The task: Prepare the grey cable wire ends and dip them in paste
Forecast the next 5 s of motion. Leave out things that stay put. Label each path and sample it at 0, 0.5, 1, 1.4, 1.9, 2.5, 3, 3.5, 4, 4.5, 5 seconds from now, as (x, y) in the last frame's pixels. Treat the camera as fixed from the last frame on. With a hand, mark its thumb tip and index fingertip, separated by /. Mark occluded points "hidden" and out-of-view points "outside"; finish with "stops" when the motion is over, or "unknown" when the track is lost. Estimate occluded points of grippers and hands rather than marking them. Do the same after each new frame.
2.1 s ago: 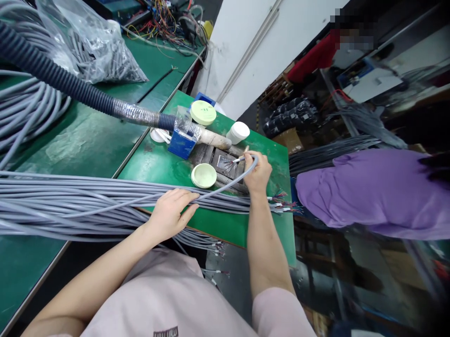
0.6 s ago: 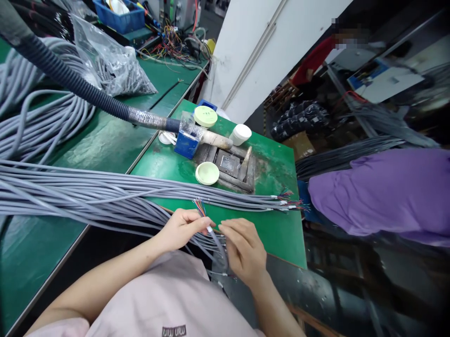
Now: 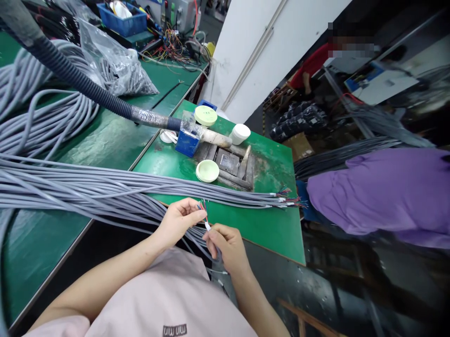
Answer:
grey cable with stripped wire ends: (217, 249) (217, 247) (219, 243) (227, 237) (248, 215) (237, 200) (238, 200) (251, 222) (252, 233) (250, 236) (248, 236)
left hand: (209, 212)/(202, 214) (208, 212)/(203, 216) (212, 209)/(206, 211) (219, 206)/(213, 210) (206, 197)/(209, 197) (204, 196)/(207, 197) (203, 195)/(206, 196) (204, 197)/(206, 199) stops
right hand: (208, 230)/(205, 240) (208, 214)/(210, 218) (213, 208)/(214, 213) (219, 202)/(221, 207) (242, 172)/(247, 175) (237, 165)/(241, 166) (237, 163)/(241, 165) (240, 184)/(244, 189) (240, 196)/(243, 201) (238, 198)/(239, 207) (235, 198)/(235, 206)

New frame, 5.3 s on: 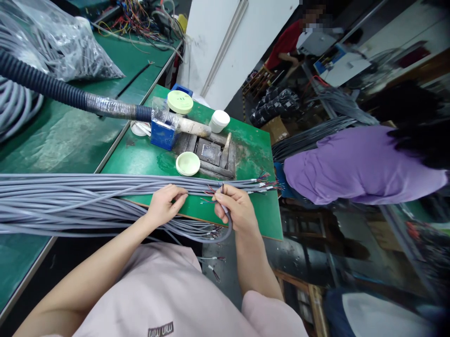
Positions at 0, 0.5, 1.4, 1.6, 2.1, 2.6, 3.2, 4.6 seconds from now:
grey cable with stripped wire ends: (229, 229) (227, 231) (222, 240) (221, 241) (216, 233) (215, 229) (215, 233) (215, 212)
left hand: (186, 196)/(188, 195) (185, 196)/(188, 196) (192, 213)/(197, 209) (192, 210)/(194, 211) (197, 207)/(196, 204) (205, 214)/(200, 214) (196, 205)/(195, 209) (186, 196)/(187, 198)
right hand: (215, 193)/(214, 201) (213, 196)/(214, 203) (205, 211)/(210, 220) (203, 212)/(208, 219) (203, 207)/(204, 212) (204, 202)/(207, 206) (201, 205)/(201, 210) (198, 169)/(202, 173)

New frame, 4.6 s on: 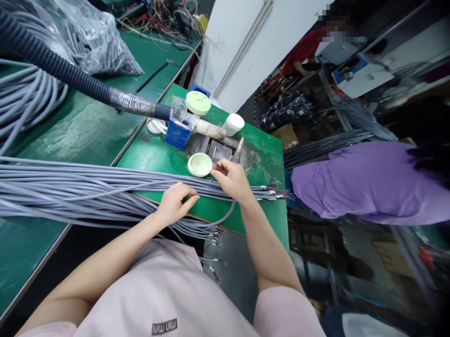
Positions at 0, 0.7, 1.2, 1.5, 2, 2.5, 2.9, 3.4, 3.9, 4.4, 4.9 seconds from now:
grey cable with stripped wire ends: (226, 215) (221, 208) (231, 205) (230, 199) (227, 197) (231, 200) (228, 199) (236, 202) (240, 231) (242, 247) (237, 243)
left hand: (198, 197)/(198, 199) (195, 198)/(194, 199) (196, 197)/(195, 199) (196, 197)/(196, 199) (197, 196)/(196, 199) (196, 197)/(196, 199) (196, 197)/(196, 199) (196, 197)/(196, 199) (224, 213)/(220, 207) (236, 222)/(227, 219) (233, 214)/(222, 215)
right hand: (212, 170)/(215, 175) (202, 164)/(202, 166) (223, 163)/(222, 166) (235, 161)/(234, 163) (231, 160)/(229, 162) (231, 163)/(230, 165) (231, 161)/(229, 163) (236, 158)/(236, 166) (235, 189)/(226, 193) (236, 203)/(227, 207) (231, 211)/(224, 208)

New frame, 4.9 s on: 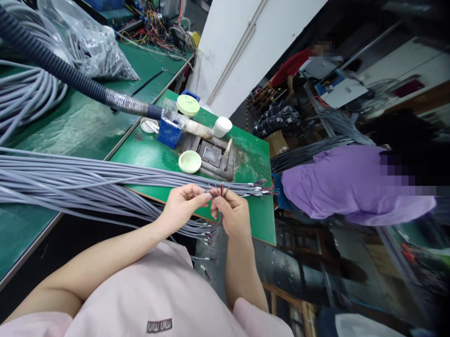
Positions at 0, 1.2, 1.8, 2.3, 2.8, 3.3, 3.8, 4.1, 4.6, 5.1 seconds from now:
grey cable with stripped wire ends: (219, 223) (219, 195) (212, 190) (224, 191) hidden hidden hidden hidden hidden hidden
grey cable with stripped wire ends: hidden hidden hidden hidden hidden (239, 220) (219, 230) (214, 227) (222, 231) (229, 222)
left hand: (214, 195)/(206, 199) (195, 192)/(195, 194) (194, 192)/(196, 194) (193, 192)/(195, 195) (205, 197)/(206, 192) (215, 218)/(208, 222) (217, 200)/(212, 198) (213, 191)/(207, 192) (218, 203)/(210, 206) (217, 205)/(213, 209)
right hand: (213, 196)/(209, 195) (226, 155)/(226, 160) (217, 154)/(217, 157) (235, 155)/(234, 161) (249, 255)/(247, 256) (272, 216)/(258, 206) (217, 231)/(206, 226) (213, 229)/(203, 224) (215, 219)/(213, 201) (222, 209)/(214, 205)

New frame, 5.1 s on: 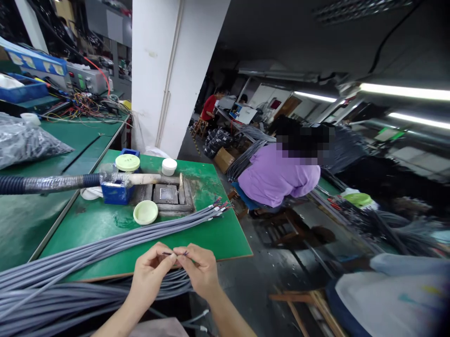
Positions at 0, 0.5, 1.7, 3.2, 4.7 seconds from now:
grey cable with stripped wire ends: (190, 267) (176, 260) (180, 243) (183, 237) (183, 230)
left hand: (174, 254)/(173, 260) (158, 251)/(159, 255) (138, 249)/(141, 249) (139, 245)/(139, 246) (136, 245)/(139, 248)
right hand: (179, 257)/(171, 256) (163, 245)/(164, 255) (152, 202)/(156, 206) (164, 190)/(168, 196) (173, 191)/(174, 196)

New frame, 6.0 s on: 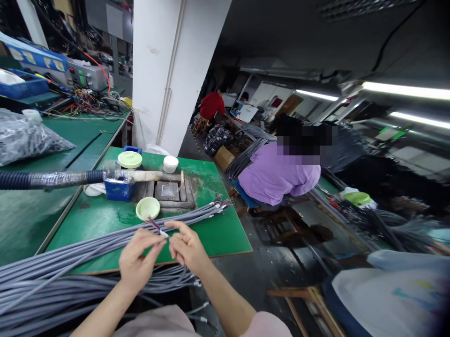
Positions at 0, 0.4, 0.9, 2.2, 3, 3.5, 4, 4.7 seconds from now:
grey cable with stripped wire ends: (176, 244) (177, 257) (177, 293) (158, 279) (183, 219) (178, 242) (175, 276) (191, 286)
left hand: (159, 237)/(159, 236) (167, 240)/(173, 239) (177, 258)/(180, 269) (148, 250)/(156, 250) (116, 250)/(122, 244) (111, 245)/(117, 240) (103, 265)/(111, 252) (85, 255)/(85, 262)
right hand: (169, 237)/(164, 226) (173, 246)/(168, 231) (170, 235)/(167, 245) (166, 250)/(153, 248) (161, 195)/(158, 195) (162, 228)/(154, 226) (161, 271)/(149, 271) (172, 275)/(162, 276)

